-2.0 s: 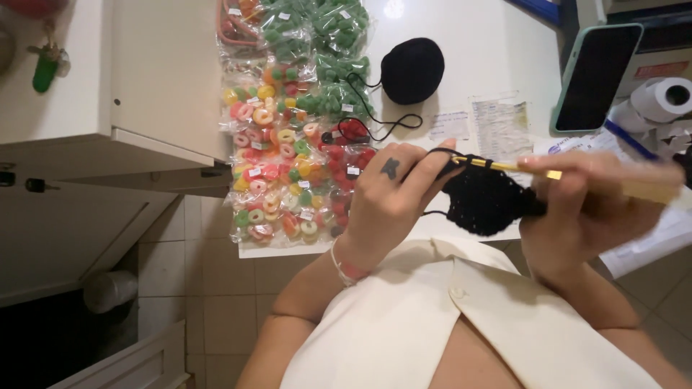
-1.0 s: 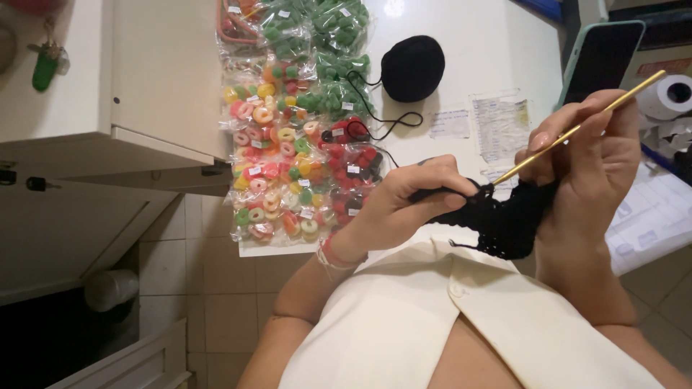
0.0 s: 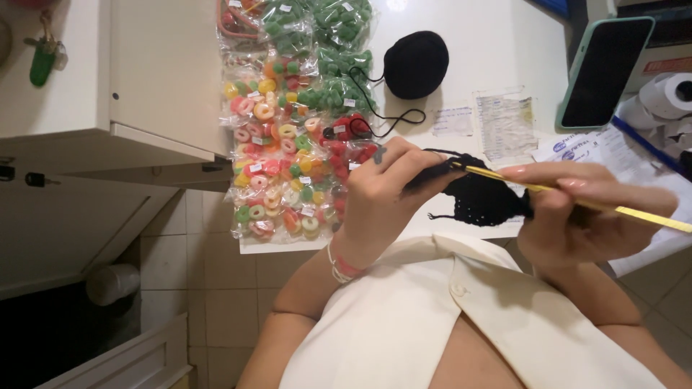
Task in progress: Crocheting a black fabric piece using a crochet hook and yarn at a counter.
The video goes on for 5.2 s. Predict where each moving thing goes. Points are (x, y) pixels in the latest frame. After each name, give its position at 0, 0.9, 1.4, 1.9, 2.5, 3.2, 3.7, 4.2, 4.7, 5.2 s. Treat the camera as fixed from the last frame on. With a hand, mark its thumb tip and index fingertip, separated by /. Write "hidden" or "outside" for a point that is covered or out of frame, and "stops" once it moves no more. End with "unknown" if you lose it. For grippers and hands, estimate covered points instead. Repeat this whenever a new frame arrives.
gold crochet hook: (573, 196) (546, 141) (547, 148) (547, 126) (572, 154) (537, 173) (543, 136) (530, 168) (562, 130) (555, 130)
black crocheted fabric piece: (479, 192) (484, 193) (486, 194) (493, 215) (483, 193) (474, 184) (485, 195) (472, 186) (486, 203) (490, 203)
left hand: (457, 170)/(442, 161) (448, 163)/(445, 145) (463, 185)/(471, 162) (451, 206)/(466, 199) (456, 178)/(448, 161) (458, 178)/(456, 159) (452, 168)/(454, 149) (455, 165)/(455, 141) (450, 193)/(459, 179) (455, 184)/(452, 169)
right hand: (556, 195)/(569, 188) (559, 130)/(567, 145) (557, 145)/(567, 146) (568, 100)/(554, 116) (585, 150)/(591, 143) (533, 171)/(546, 162) (567, 123)/(567, 142) (527, 170)/(542, 160) (582, 116)/(573, 128) (579, 109)/(570, 136)

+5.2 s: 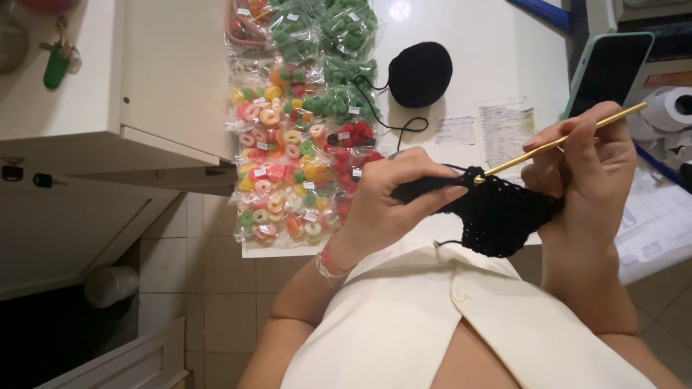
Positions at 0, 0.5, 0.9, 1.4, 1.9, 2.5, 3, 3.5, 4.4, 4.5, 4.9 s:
gold crochet hook: (560, 142) (569, 177) (504, 205) (582, 156) (506, 187) (553, 138) (572, 155) (550, 208) (557, 170) (539, 209) (539, 157)
black crocheted fabric piece: (495, 212) (483, 199) (466, 189) (491, 201) (474, 188) (494, 219) (491, 200) (476, 195) (485, 195) (479, 190) (490, 202)
left hand: (461, 192)/(458, 178) (456, 179)/(442, 165) (460, 175)/(447, 168) (452, 177)/(450, 163) (457, 170)/(457, 153) (453, 214)/(461, 203) (461, 184)/(448, 168) (457, 172)/(443, 165) (452, 167)/(447, 149) (452, 166)/(444, 142) (459, 182)/(464, 174)
right hand: (584, 122)/(574, 148) (579, 175)/(595, 168) (493, 202)/(512, 202) (605, 146)/(600, 153) (503, 192)/(519, 189) (576, 118)/(561, 134) (583, 146)/(581, 149) (534, 203)/(553, 198) (564, 168)/(541, 160) (537, 209)/(536, 198) (548, 151)/(552, 153)

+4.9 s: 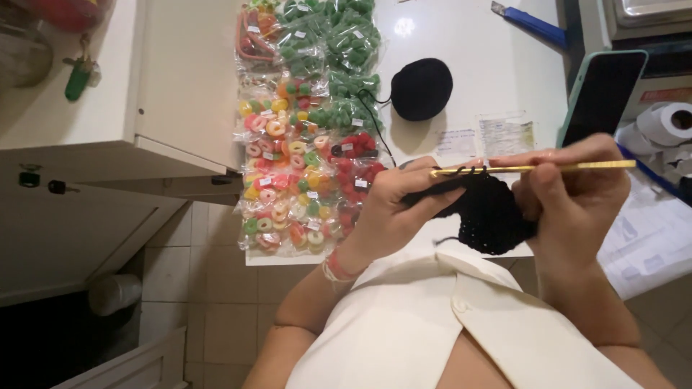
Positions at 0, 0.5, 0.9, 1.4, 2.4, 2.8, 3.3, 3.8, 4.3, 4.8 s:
gold crochet hook: (534, 169) (539, 151) (525, 171) (523, 222) (497, 126) (514, 151) (555, 156) (536, 216) (557, 164) (535, 205)
black crocheted fabric piece: (488, 212) (494, 233) (485, 230) (479, 276) (428, 198) (458, 204) (478, 210) (462, 201) (478, 212) (467, 200)
left hand: (458, 192)/(462, 184) (446, 214)/(454, 212) (464, 202)/(457, 193) (457, 223)/(462, 230) (415, 148)/(428, 163) (448, 179)/(444, 171) (435, 190)/(436, 176) (438, 187)/(432, 176) (436, 194)/(440, 187) (438, 168)/(434, 165)
right hand: (543, 163)/(547, 165) (559, 132)/(549, 150) (527, 164)/(539, 177) (494, 296)/(486, 282) (473, 179)/(452, 129) (483, 155)/(468, 148) (522, 156)/(541, 155) (485, 194)/(508, 198) (527, 163)/(555, 155) (503, 191)/(528, 193)

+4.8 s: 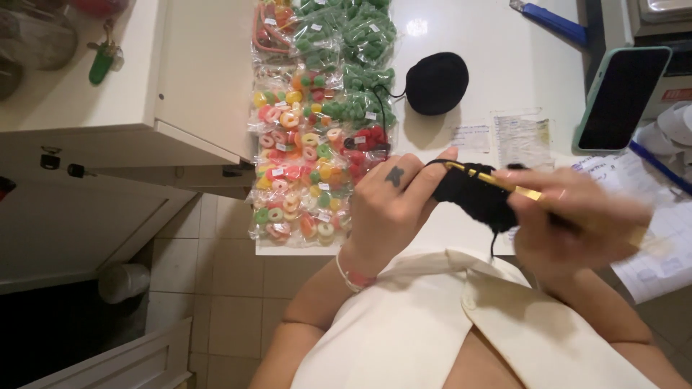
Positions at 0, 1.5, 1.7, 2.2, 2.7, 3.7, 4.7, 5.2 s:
gold crochet hook: (551, 203) (569, 190) (563, 222) (551, 190) (554, 176) (555, 139) (547, 174) (543, 176)
black crocheted fabric piece: (481, 197) (491, 200) (481, 195) (487, 208) (494, 198) (502, 210) (489, 202) (490, 188)
left hand: (451, 165)/(448, 162) (455, 187)/(455, 170) (454, 181)/(452, 170) (458, 189)/(453, 190) (455, 164)/(453, 157) (464, 203)/(468, 192) (457, 183)/(444, 195) (453, 161)/(450, 143)
right hand: (518, 189)/(544, 190) (540, 185)/(573, 183) (528, 202)/(553, 207) (518, 179)/(547, 180) (539, 169)/(567, 174) (562, 127)/(563, 141) (524, 166)/(549, 171) (531, 170)/(557, 172)

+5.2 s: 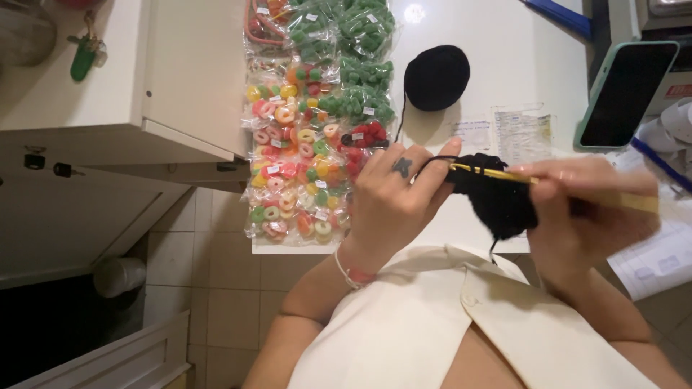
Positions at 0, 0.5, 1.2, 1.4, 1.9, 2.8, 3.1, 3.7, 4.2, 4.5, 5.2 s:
gold crochet hook: (554, 185) (567, 155) (578, 164) (577, 179) (527, 187) (527, 186) (556, 147) (563, 149) (532, 192) (572, 144) (498, 171)
black crocheted fabric piece: (497, 197) (503, 217) (506, 200) (503, 200) (482, 201) (487, 194) (502, 215) (501, 205) (488, 200) (498, 217) (461, 194)
left hand: (459, 167)/(456, 148) (470, 206)/(480, 198) (464, 189)/(463, 174) (462, 186)/(461, 173) (464, 180)/(458, 185) (470, 180)/(479, 159) (472, 206)/(489, 193) (466, 187)/(458, 187) (462, 183)/(476, 168) (455, 205)/(470, 184) (471, 185)/(476, 156)
right hand: (541, 179)/(567, 181) (565, 154)/(568, 150) (581, 155)/(589, 155) (568, 175)/(586, 171) (505, 187)/(521, 181) (505, 183)/(516, 182) (557, 145)/(555, 143) (568, 143)/(572, 147) (505, 190)/(520, 187) (570, 142)/(571, 142) (491, 179)/(489, 165)

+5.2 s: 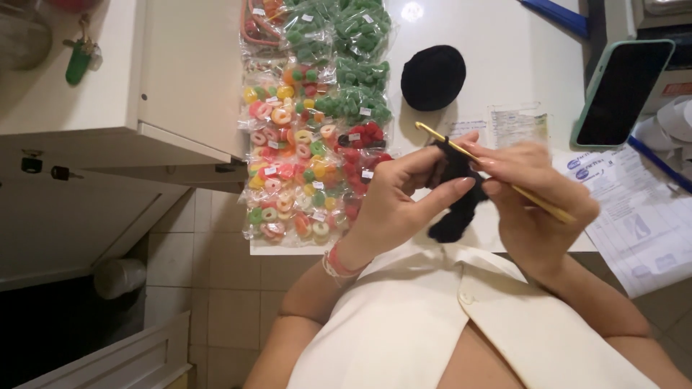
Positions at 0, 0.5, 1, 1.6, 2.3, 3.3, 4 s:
gold crochet hook: (494, 172) (498, 159) (531, 144) (558, 190) (608, 167) (590, 160) (570, 215)
black crocheted fabric piece: (457, 194) (478, 193) (500, 176) (477, 217) (474, 215) (479, 209) (456, 192)
left hand: (467, 185)/(473, 156) (475, 189)/(453, 176) (485, 201)/(495, 172) (485, 191)/(492, 174) (480, 184)/(489, 171) (479, 185)/(483, 168) (467, 173)/(466, 158)
right hand: (487, 180)/(485, 165) (486, 165)/(506, 161) (521, 146)/(543, 150) (547, 187)/(557, 182) (618, 162)/(649, 145) (573, 157)/(591, 152) (544, 206)/(563, 210)

